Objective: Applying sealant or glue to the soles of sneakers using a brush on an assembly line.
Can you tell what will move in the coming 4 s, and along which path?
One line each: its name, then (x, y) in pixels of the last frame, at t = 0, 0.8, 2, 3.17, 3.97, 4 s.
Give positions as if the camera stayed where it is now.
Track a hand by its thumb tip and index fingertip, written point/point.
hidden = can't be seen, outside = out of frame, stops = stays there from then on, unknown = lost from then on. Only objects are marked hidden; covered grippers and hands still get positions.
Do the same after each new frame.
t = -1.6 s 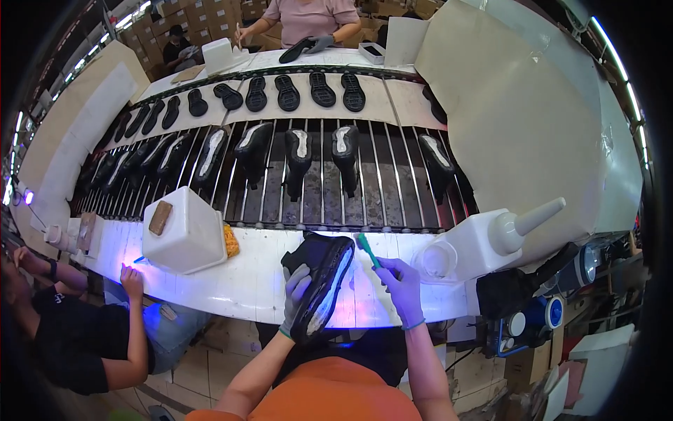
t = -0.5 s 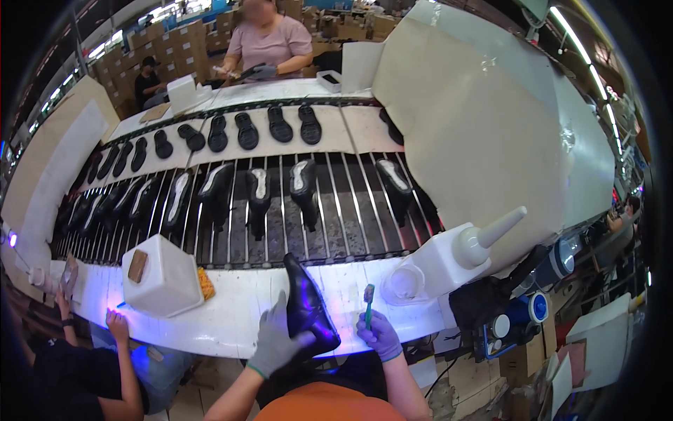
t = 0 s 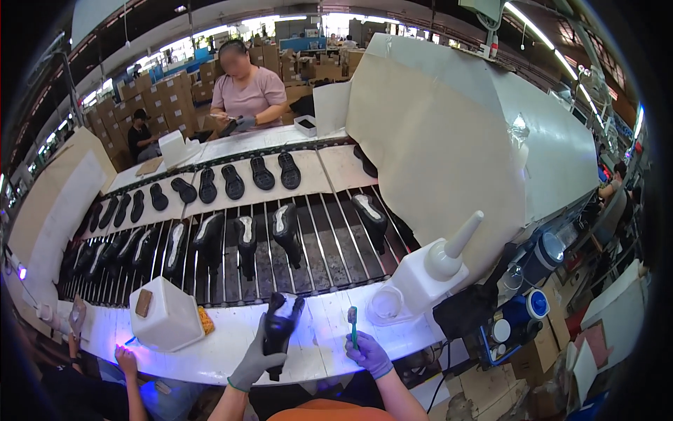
green toothbrush: (354, 332) (357, 332) (377, 315) (365, 318) stops
black boot with white underside: (279, 332) (325, 227) stops
black boot with white underside: hidden (404, 227) (404, 227) (401, 214) (295, 319) (294, 327)
left hand: (288, 359)/(270, 321) (312, 282)/(305, 272) (317, 297)/(315, 286) (318, 290)/(319, 282) (323, 326)/(310, 305) (319, 335)/(305, 315)
right hand: (358, 339)/(347, 338) (361, 340)/(351, 338) (335, 343)/(330, 348) (398, 227)/(413, 207) (361, 294)/(358, 265) (367, 298)/(368, 274)

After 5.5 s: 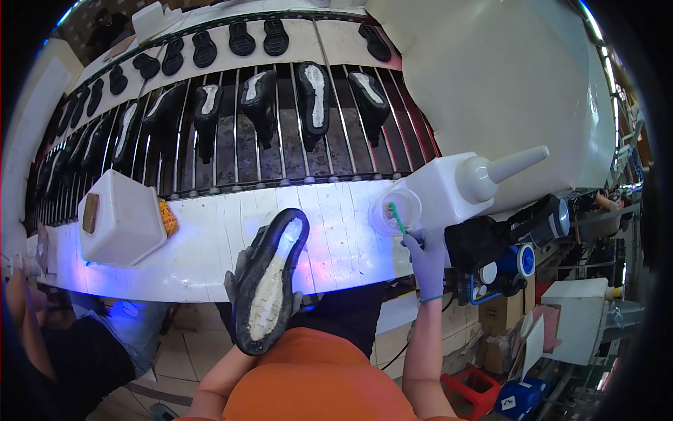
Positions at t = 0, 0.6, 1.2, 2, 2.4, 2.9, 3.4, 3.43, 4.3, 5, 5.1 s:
green toothbrush: (399, 221) (332, 279) (317, 269) (321, 261) (313, 296) (308, 329) (308, 291) (310, 292) (315, 314) (314, 293) (311, 278)
black boot with white underside: (269, 280) (288, 282) (294, 283) (295, 281) (297, 279) (298, 289) (307, 269) (308, 269) (287, 260) (300, 273) (303, 262)
left hand: (297, 290)/(274, 254) (279, 298)/(260, 253) (321, 294)/(270, 284) (319, 291)/(276, 278) (316, 288)/(279, 268) (313, 297)/(290, 254) (304, 320)/(326, 261) (304, 319)/(327, 261) (309, 281)/(291, 246) (308, 311)/(317, 248) (305, 308)/(319, 255)
right hand: (407, 237)/(409, 233) (348, 292)/(341, 274) (336, 286)/(333, 271) (342, 275)/(339, 263) (339, 304)/(330, 287) (338, 328)/(330, 314) (352, 284)/(341, 271) (353, 285)/(342, 272) (335, 318)/(327, 305) (345, 291)/(338, 275) (348, 275)/(341, 261)

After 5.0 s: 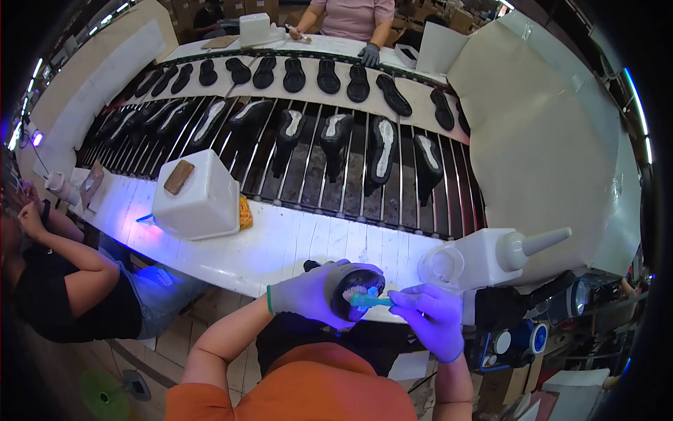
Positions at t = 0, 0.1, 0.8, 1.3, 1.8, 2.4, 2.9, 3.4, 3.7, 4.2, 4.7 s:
green toothbrush: (376, 301) (379, 288) (444, 278) (447, 266) (408, 291) (421, 228) (420, 273) (410, 324) (412, 301) (411, 330) (406, 323)
black boot with white underside: (355, 292) (360, 284) (313, 262) (341, 276) (376, 290) (383, 295) (381, 295) (379, 287) (378, 283) (376, 290) (361, 326)
left hand: (355, 323)/(378, 273) (353, 319)/(375, 280) (287, 241)/(310, 242) (322, 251)/(343, 255) (370, 282)/(375, 260) (386, 307)/(379, 261) (383, 292)/(385, 270) (380, 278)/(379, 267) (374, 263)/(375, 255) (378, 261)/(386, 269) (387, 293)/(401, 300)
right hand: (394, 310)/(394, 294) (400, 297)/(400, 284) (448, 292)/(452, 289) (448, 287)/(439, 280) (423, 306)/(422, 290) (435, 250)/(435, 234) (440, 282)/(434, 266) (431, 325)/(425, 312) (434, 307)/(429, 291) (434, 328)/(427, 318) (427, 321)/(419, 311)

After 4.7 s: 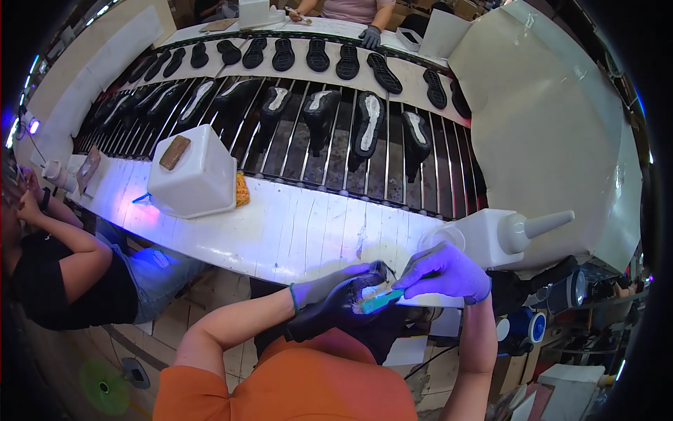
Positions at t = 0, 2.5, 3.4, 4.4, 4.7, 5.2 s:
green toothbrush: (385, 299) (400, 237) (400, 238) (426, 264) (418, 258) (416, 260)
black boot with white underside: (342, 302) (301, 221) (292, 223) (348, 249) stops
left hand: (369, 269)/(385, 277) (252, 228)/(285, 187) (254, 228)/(277, 194) (364, 234)/(358, 197) (369, 226)/(367, 189) (371, 227)/(368, 186)
right hand: (407, 299)/(399, 287) (364, 297)/(388, 237) (381, 281)/(378, 263) (411, 270)/(402, 278) (409, 268)/(399, 269) (406, 268)/(398, 269)

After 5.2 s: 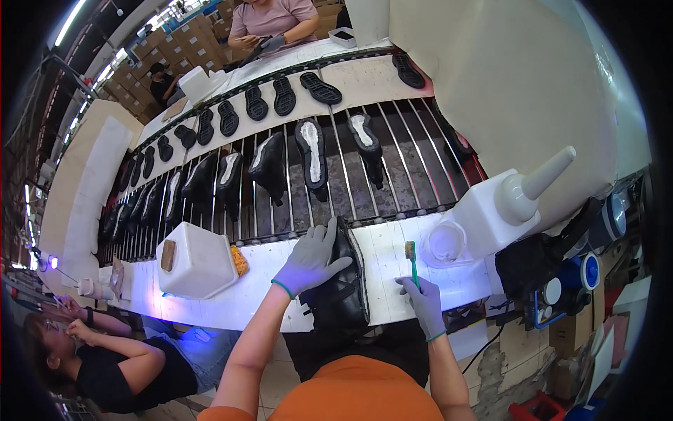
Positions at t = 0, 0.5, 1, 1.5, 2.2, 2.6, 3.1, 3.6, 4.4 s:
green toothbrush: (414, 268) (413, 269) (413, 269) (414, 268) (414, 268) (418, 268) (407, 278) (400, 302) (404, 253)
black boot with white underside: (341, 282) (341, 282) (341, 282) (341, 282) (341, 282) (341, 282) (349, 277) (365, 289) (381, 295)
left hand: (346, 258)/(330, 219) (348, 259)/(333, 221) (347, 259)/(336, 225) (347, 262)/(339, 232) (305, 245)/(312, 224) (295, 263)/(292, 256) (353, 262)/(332, 237) (356, 272)/(333, 243) (386, 304)/(338, 248)
right hand: (405, 281)/(399, 283) (404, 282)/(399, 283) (404, 282)/(399, 283) (406, 282)/(400, 281) (408, 282)/(401, 281) (409, 281)/(402, 281) (413, 291)/(407, 284) (412, 312)/(408, 298) (419, 268)/(418, 254)

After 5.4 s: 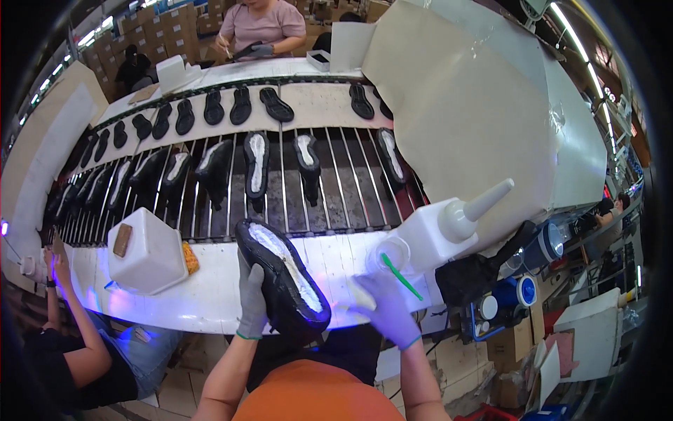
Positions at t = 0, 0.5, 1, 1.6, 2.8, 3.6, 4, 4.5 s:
black boot with white underside: (284, 282) (335, 262) (361, 156) (349, 167) stops
left hand: (258, 266)/(255, 242) (295, 272)/(275, 250) (286, 309)/(279, 311) (287, 287)/(286, 294) (308, 268)/(311, 263) (313, 268)/(316, 262) stops
right hand: (352, 310)/(359, 277) (337, 292)/(344, 270) (351, 183)/(363, 177) (319, 229)/(336, 210) (312, 273)/(316, 253) (316, 273)/(319, 253) stops

